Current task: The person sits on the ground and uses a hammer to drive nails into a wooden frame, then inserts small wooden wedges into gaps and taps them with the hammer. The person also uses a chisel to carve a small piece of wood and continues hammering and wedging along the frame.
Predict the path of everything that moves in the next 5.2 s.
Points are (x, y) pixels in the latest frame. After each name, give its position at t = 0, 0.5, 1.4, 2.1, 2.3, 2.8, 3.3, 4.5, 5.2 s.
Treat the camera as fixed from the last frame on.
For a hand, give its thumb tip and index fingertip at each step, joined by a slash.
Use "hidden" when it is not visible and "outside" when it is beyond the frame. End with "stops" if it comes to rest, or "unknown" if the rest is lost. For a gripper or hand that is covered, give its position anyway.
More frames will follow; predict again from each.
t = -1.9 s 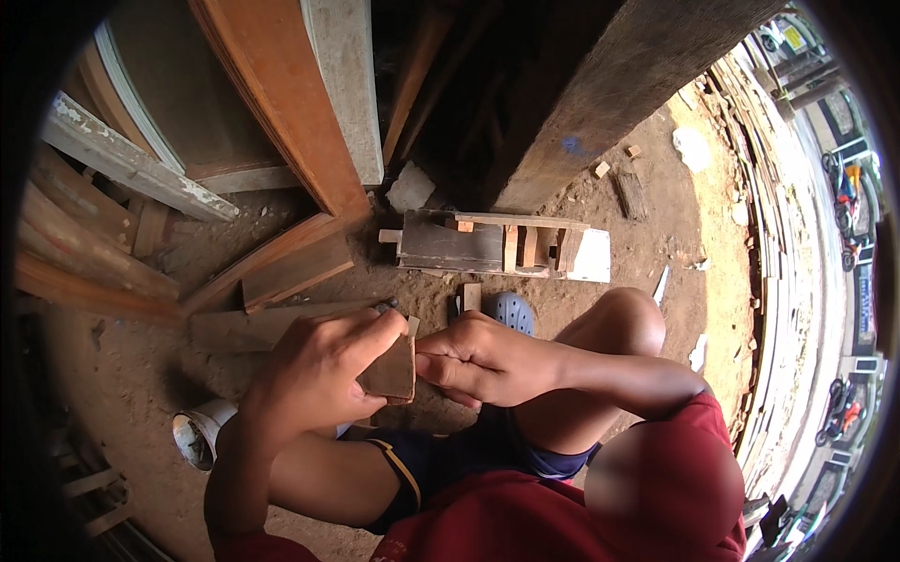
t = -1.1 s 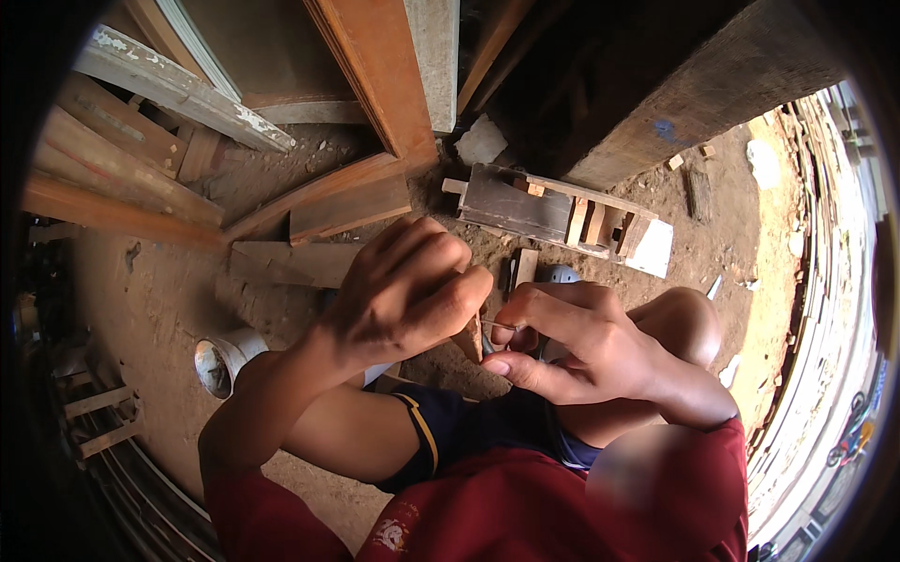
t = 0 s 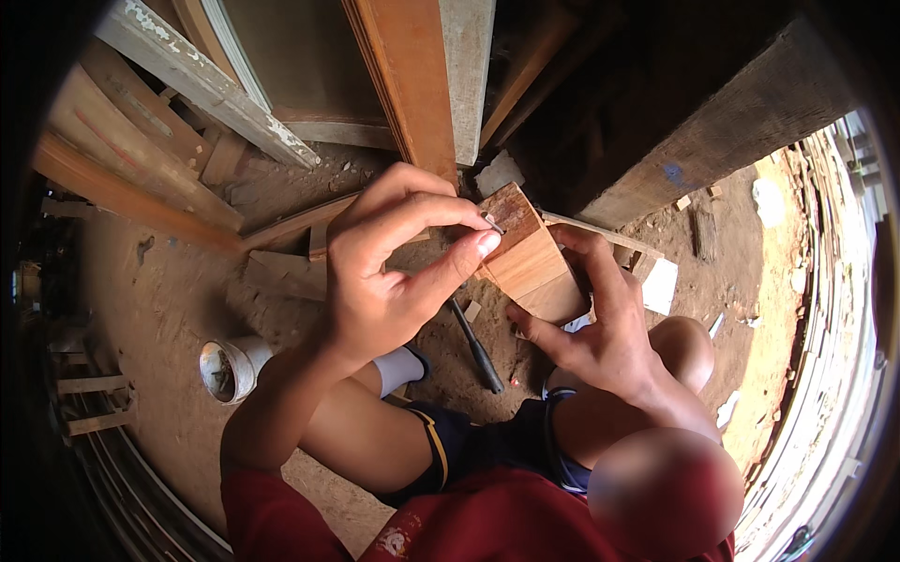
small wooden block: (529, 257) (513, 263) (496, 326) (505, 322) (482, 302) (275, 120) (80, 282) (105, 352) (88, 329)
left hand: (487, 238)/(478, 214) (479, 244)/(463, 241) (443, 336)/(427, 326) (474, 327)/(469, 324) (454, 304)/(457, 298) unknown
right hand: (523, 315)/(551, 232) (540, 292)/(528, 227) (511, 354)/(503, 299) (492, 341)/(489, 307) (486, 321)/(478, 288) (265, 137)/(309, 105) (75, 302)/(89, 272) (104, 368)/(111, 346) (85, 339)/(93, 333)

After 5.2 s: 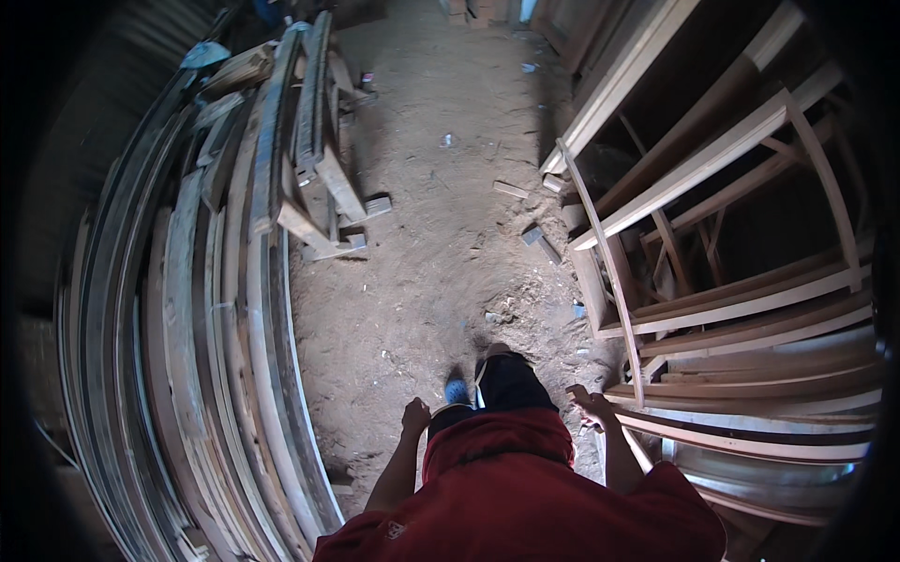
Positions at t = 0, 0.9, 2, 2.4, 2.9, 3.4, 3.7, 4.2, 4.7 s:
small wooden block: (578, 395) (553, 199) (501, 167) (537, 220) (542, 233) (550, 228) (567, 230) (542, 248) (544, 249)
hatchet with wooden handle: (541, 243) (541, 243) (541, 243) (541, 243) (537, 252) (527, 258) (537, 259) (537, 259) (545, 261)
left hand: (440, 411)/(429, 410) (446, 208)/(434, 209) (504, 168)/(492, 173) (538, 223)/(536, 222) (541, 232)/(541, 231) (549, 231)/(553, 226) (563, 231)/(568, 227) (540, 248)/(542, 245) (538, 249)/(544, 245)
right hand: (573, 400)/(578, 403) (547, 197)/(553, 213) (486, 262)/(488, 274) (538, 268)/(546, 268) (540, 258)/(544, 255) (519, 265)/(525, 270) (526, 265)/(534, 267) (526, 258)/(528, 262) (534, 256)/(535, 261)

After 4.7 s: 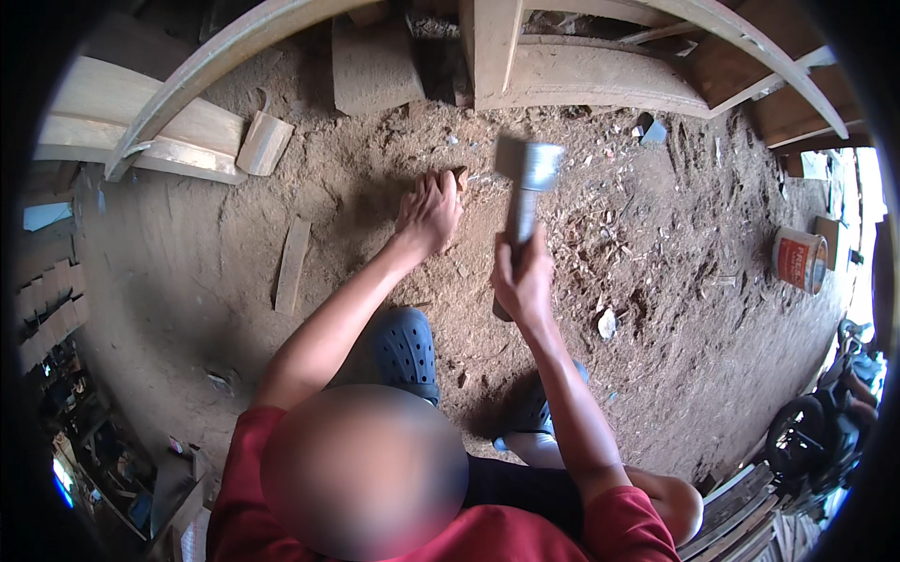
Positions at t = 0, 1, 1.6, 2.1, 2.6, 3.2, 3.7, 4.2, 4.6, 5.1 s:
small wooden block: (456, 181) (451, 182) (502, 237) (505, 219) (502, 220) (504, 221) (495, 238) (491, 216) stops
hatchet with wooden handle: (523, 205) (538, 222) (574, 260) (550, 261) (560, 253) (577, 241) (560, 263) (533, 258) stops
left hand: (455, 198)/(443, 180) (447, 195)/(441, 181) (511, 247)/(489, 214) (495, 226)/(497, 204) (504, 239)/(500, 206) (499, 240)/(494, 200) (481, 246)/(486, 222) (489, 234)/(487, 210) (487, 228)/(480, 219) (471, 220)/(480, 209)
right hand: (501, 242)/(513, 232) (515, 246)/(519, 245) (556, 284)/(561, 285) (544, 293)/(556, 282) (558, 282)/(572, 278) (567, 278)/(581, 269) (552, 299)/(564, 290) (524, 292)/(538, 286) (518, 285)/(532, 284) (524, 280)/(538, 276)

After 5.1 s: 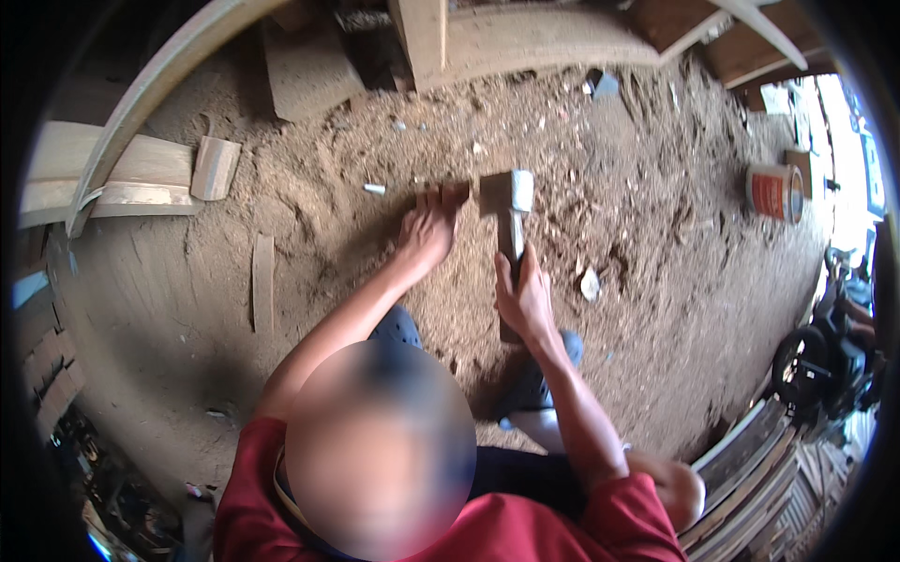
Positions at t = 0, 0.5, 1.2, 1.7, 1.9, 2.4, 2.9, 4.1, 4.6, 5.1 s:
small wooden block: (457, 194) (454, 192) (457, 195) (465, 211) (466, 191) (463, 194) (461, 202) (457, 205) (454, 209) (450, 188)
hatchet with wooden handle: (509, 228) (531, 215) (512, 228) (535, 235) (535, 237) (521, 234) (519, 235) (509, 236) (528, 237) (514, 217)
left hand: (439, 200)/(447, 188) (448, 206)/(446, 193) (445, 209)/(439, 193) (461, 221)/(453, 200) (449, 190)/(453, 174) (465, 220)/(456, 174) (472, 230)/(457, 178) (466, 231)/(452, 173) (449, 223)/(441, 189) (452, 203)/(446, 188)
right hand: (502, 254)/(516, 247) (515, 245)/(524, 245) (507, 254)/(513, 256) (528, 259)/(533, 268) (527, 261)/(533, 269) (519, 268)/(535, 261) (518, 266)/(531, 257) (510, 262)/(521, 263) (526, 264)/(534, 265) (504, 251)/(518, 253)

